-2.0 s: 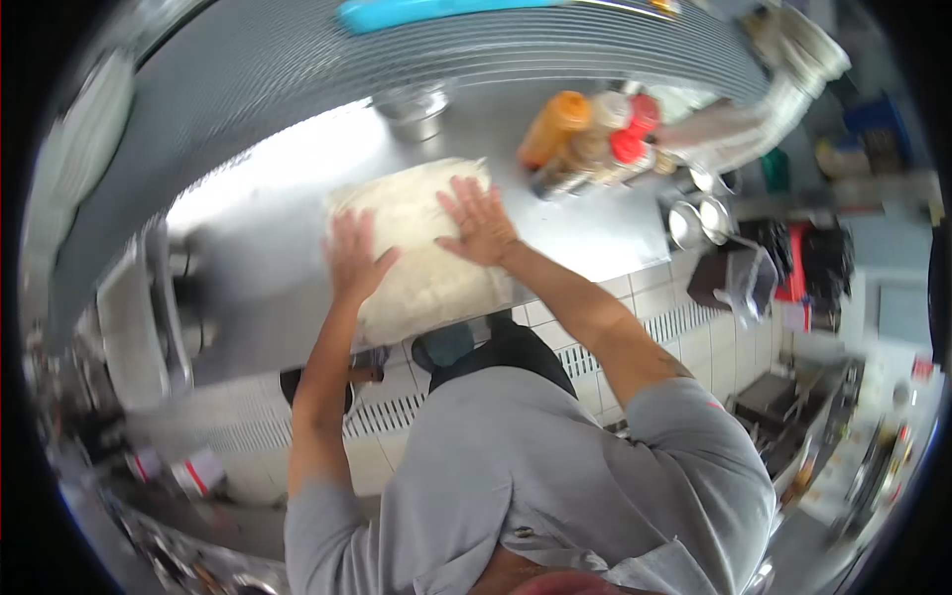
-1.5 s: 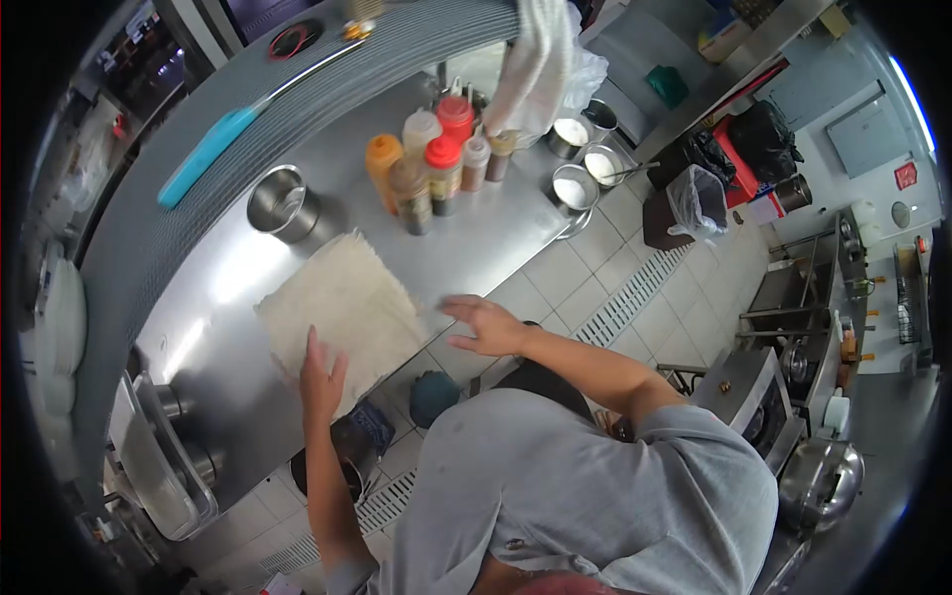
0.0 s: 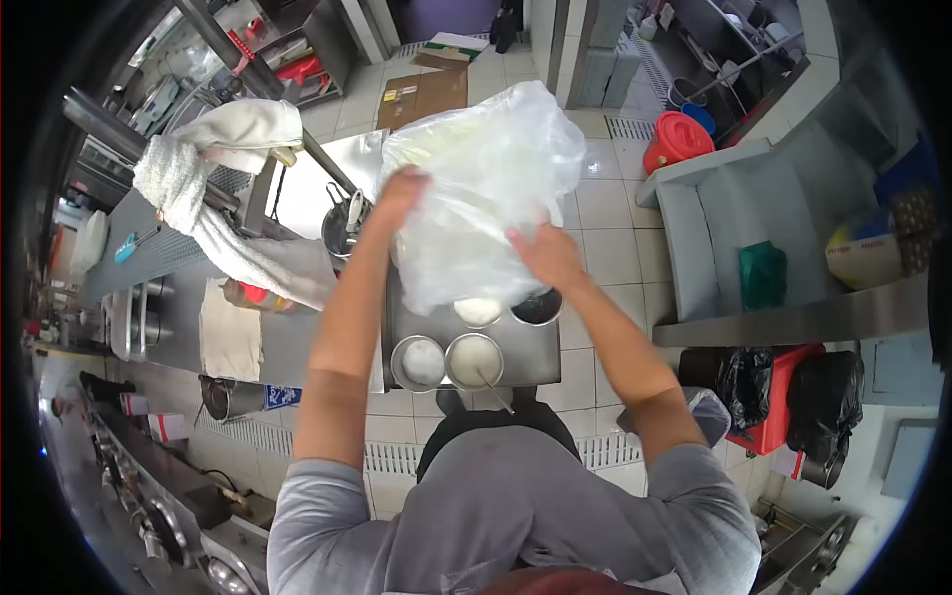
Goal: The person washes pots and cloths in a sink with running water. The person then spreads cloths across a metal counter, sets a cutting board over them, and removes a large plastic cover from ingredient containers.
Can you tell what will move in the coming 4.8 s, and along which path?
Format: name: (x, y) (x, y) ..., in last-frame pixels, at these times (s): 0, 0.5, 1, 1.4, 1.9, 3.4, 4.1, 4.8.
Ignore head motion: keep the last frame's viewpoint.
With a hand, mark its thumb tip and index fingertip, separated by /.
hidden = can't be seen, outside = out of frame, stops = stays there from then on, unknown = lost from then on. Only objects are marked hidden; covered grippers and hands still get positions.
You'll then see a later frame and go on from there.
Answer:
large translucent plastic bag: (479, 193) (474, 176) (482, 197) (500, 204) (485, 206) (470, 184) (457, 261) (457, 261)
white cutting board: (473, 171) (473, 171) (473, 171) (473, 171) (460, 199) (473, 202) (514, 391) (270, 499)
left hand: (429, 178)/(422, 173) (466, 159)/(472, 139) (402, 237)/(391, 206) (448, 236)/(445, 220) (411, 293)/(393, 256) (396, 266)/(374, 241) (355, 522)/(366, 466) (254, 570)/(252, 548)
right hand: (516, 240)/(543, 213) (485, 225)/(485, 195) (569, 236)/(597, 235) (526, 249)/(532, 252) (543, 189)/(564, 177) (549, 196)/(540, 187) (692, 526)/(688, 465) (297, 553)/(290, 522)

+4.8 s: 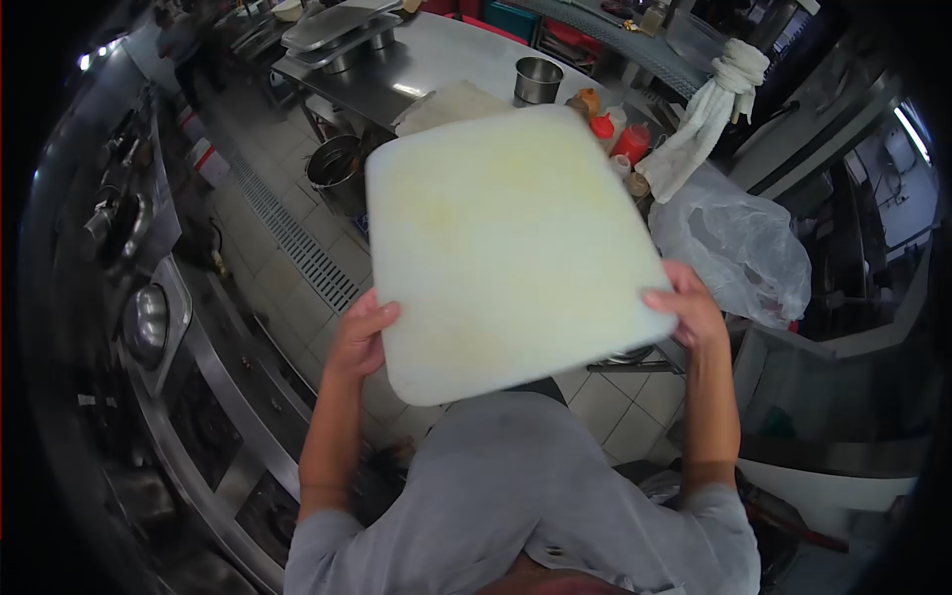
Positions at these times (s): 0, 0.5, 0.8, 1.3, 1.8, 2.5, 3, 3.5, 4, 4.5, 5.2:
large translucent plastic bag: (732, 253) (732, 253) (732, 253) (732, 253) (732, 253) (734, 238) (728, 247) (736, 233) (740, 239) (701, 245) (709, 267)
white cutting board: (513, 250) (430, 128) (449, 116) (464, 129) stops
rectangular metal tray: hidden hidden hidden hidden hidden (725, 235) (713, 244) (738, 230) (763, 277) (811, 357) (372, 305)
left hand: (397, 300)/(417, 276) (385, 146)/(392, 146) (420, 117)/(426, 122) (446, 146)/(444, 158) (475, 175)/(484, 136) (701, 256)/(714, 239) (694, 264)/(694, 242) (706, 244)/(704, 220) (700, 212)/(702, 193) (671, 250)/(652, 251) (305, 357)/(312, 342)
right hand: (649, 296)/(634, 270) (505, 98)/(506, 98) (515, 95)/(512, 96) (529, 105)/(533, 106) (532, 197)/(534, 189) (743, 246)/(748, 241) (729, 285)/(730, 282) (765, 252)/(768, 241) (804, 302)/(804, 294) (829, 520)/(853, 492) (489, 327)/(475, 303)

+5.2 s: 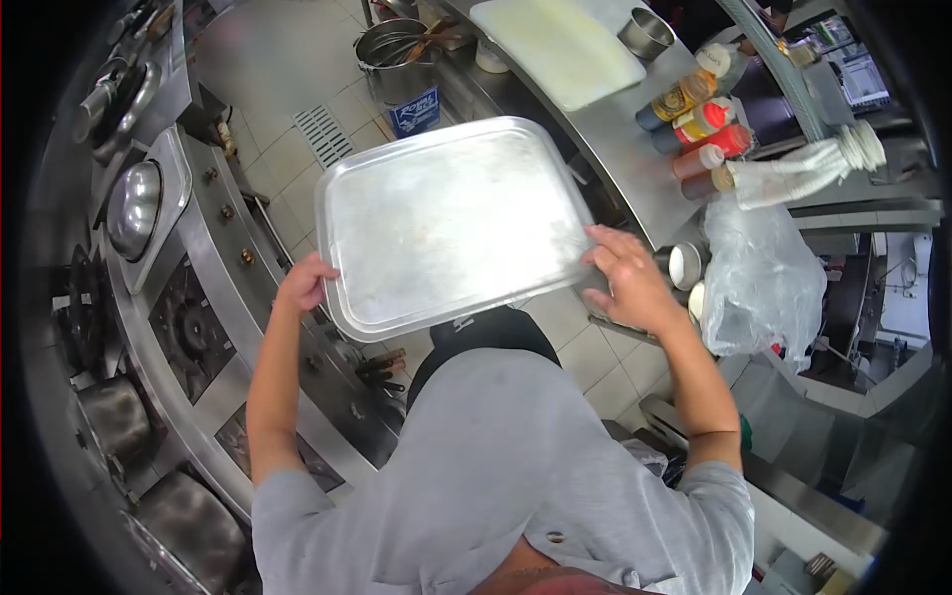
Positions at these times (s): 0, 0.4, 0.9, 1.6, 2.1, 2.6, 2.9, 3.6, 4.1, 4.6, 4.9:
large translucent plastic bag: (759, 283) (759, 283) (759, 283) (759, 283) (775, 287) (780, 256) (775, 260) (792, 266) (793, 258) (794, 237) (778, 232)
rectangular metal tray: (454, 226) (427, 174) (473, 137) (499, 133) (499, 133) hidden hidden hidden hidden hidden hidden
left hand: (339, 268)/(349, 250) (374, 217)/(371, 211) (439, 163)/(442, 161) (496, 195)/(497, 197) (758, 328)/(764, 327) (770, 236)/(794, 217) (773, 235)/(800, 213) (834, 251)/(829, 215) (811, 277)/(805, 264) (815, 250)/(811, 229) (801, 261)/(790, 259)
right hand: (597, 291)/(595, 263) (579, 273)/(584, 261) (575, 348)/(580, 352) (560, 372)/(561, 377) (776, 344)/(776, 344) (792, 305)/(797, 299) (762, 343)/(764, 333) (804, 311)/(791, 300) (821, 269)/(818, 264) (804, 258)/(800, 254) (786, 260)/(783, 253)

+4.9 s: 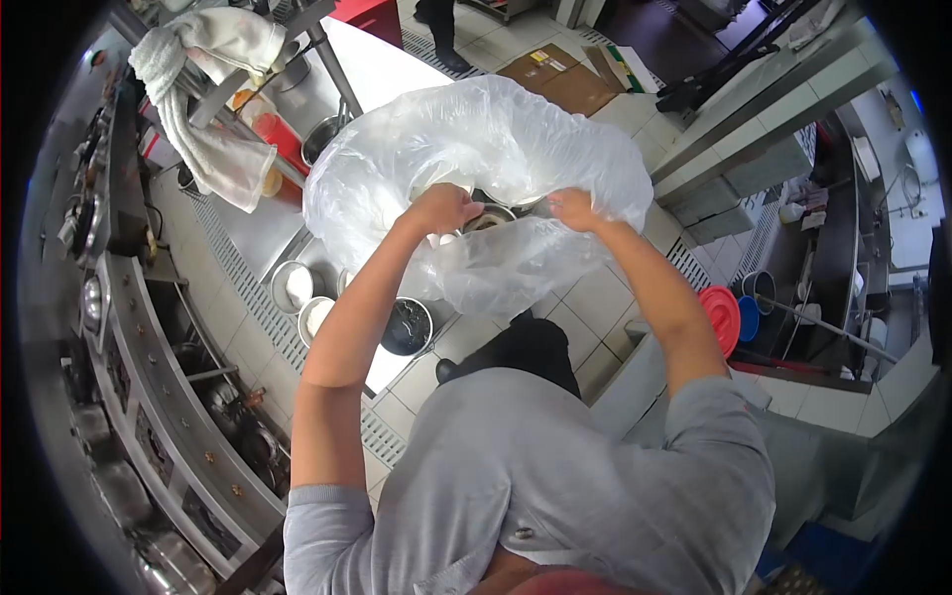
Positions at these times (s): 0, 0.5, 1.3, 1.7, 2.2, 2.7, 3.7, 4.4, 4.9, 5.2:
large translucent plastic bag: (479, 178) (485, 166) (467, 162) (506, 158) (482, 166) (487, 193) (459, 192) (476, 172) stops
steel pot of flour: (521, 201) (534, 161) (582, 119) (466, 26) (404, 70) (344, 42) stops
steel pot of powder with white spoon: (448, 193) (448, 193) (448, 193) (448, 193) (448, 193) (438, 190) (538, 246) (451, 82) (401, 71) (401, 72)
left hand: (481, 207)/(463, 214) (502, 123)/(475, 103) (480, 107)/(458, 112) (439, 200)/(431, 169) (425, 231)/(357, 191) (396, 253)/(365, 227) (361, 256)/(350, 222) (365, 259)/(362, 230) (360, 245)/(354, 216) (350, 253)/(342, 222)
right hand: (552, 214)/(553, 205) (544, 156)/(545, 161) (592, 138)/(604, 144) (500, 29)/(503, 37) (427, 60)/(431, 62) (468, 188)/(480, 188) (575, 211)/(584, 218) (481, 75)/(482, 81) (432, 63)/(436, 68) (440, 193)/(447, 193)

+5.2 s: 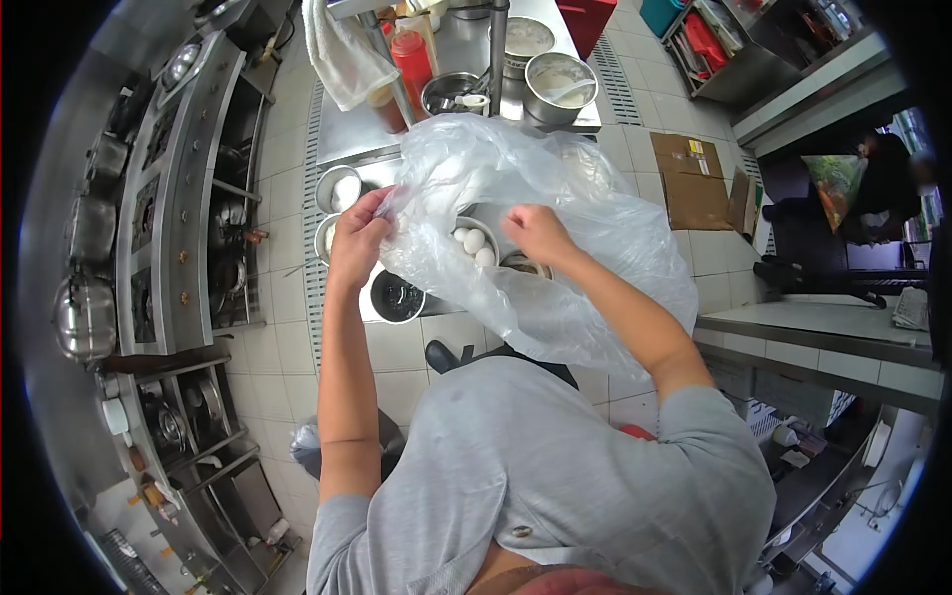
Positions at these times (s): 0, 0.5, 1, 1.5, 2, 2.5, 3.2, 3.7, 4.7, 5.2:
large translucent plastic bag: (535, 238) (513, 238) (544, 227) (539, 248) (553, 237) (540, 215) (540, 229) (534, 243) (574, 267) (555, 238)
steel pot of bright white starch: hidden (460, 195) (530, 193) (684, 234) (624, 132) (571, 85) stops
steel pot of eggs: (470, 245) (470, 245) (470, 245) (470, 245) (470, 245) (470, 245) (472, 241) (490, 225) (739, 344) (720, 341)
left hand: (386, 226)/(399, 193) (372, 229)/(384, 196) (400, 161)/(414, 143) (391, 237)/(402, 233) (392, 255)/(409, 238) (397, 234)/(408, 217) (383, 225)/(396, 206) (366, 209)/(378, 195) (504, 255)/(505, 244) (403, 166)/(407, 145)
right hand: (504, 223)/(512, 226) (470, 190)/(478, 191) (550, 208)/(556, 219) (730, 256)/(726, 262) (648, 148)/(647, 153) (593, 100)/(593, 108) (491, 246)/(501, 243) (505, 233)/(514, 231) (759, 374)/(754, 382) (735, 369)/(729, 377)

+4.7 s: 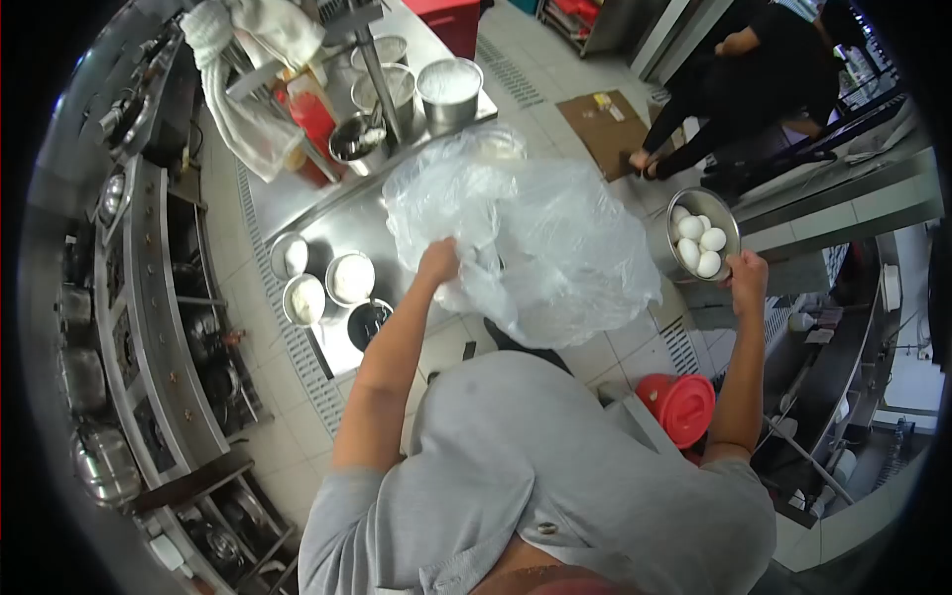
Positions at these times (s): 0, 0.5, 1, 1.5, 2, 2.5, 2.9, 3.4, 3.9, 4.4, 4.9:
large translucent plastic bag: (521, 241) (485, 218) (435, 181) (475, 221) (483, 209) (449, 271) (480, 290) (446, 277) (457, 250) (486, 228) (503, 215)
steel pot of eggs: (698, 238) (682, 247) (568, 234) hidden hidden hidden hidden hidden hidden hidden hidden
small steel pot of brown seasoning: hidden hidden hidden hidden hidden (553, 199) (455, 126) (383, 205) (378, 205) (369, 205) (356, 205)
left hand: (453, 256)/(451, 246) (332, 207)/(330, 188) (274, 189)/(281, 175) (335, 238)/(337, 214) (389, 236)/(389, 220) (329, 325)/(333, 320) (401, 375)/(400, 360) (381, 361)/(380, 336) (357, 293)/(363, 258) (380, 281)/(380, 229) (412, 280)/(418, 228)
right hand: (730, 256)/(729, 265) (708, 265)/(707, 275) (598, 240)/(603, 249) (629, 210)/(626, 214) (462, 238)/(472, 237) (594, 188)/(607, 198) (486, 115)/(496, 118) (391, 177)/(405, 175) (463, 202)/(457, 202) (476, 218)/(478, 206) (501, 169)/(497, 178)

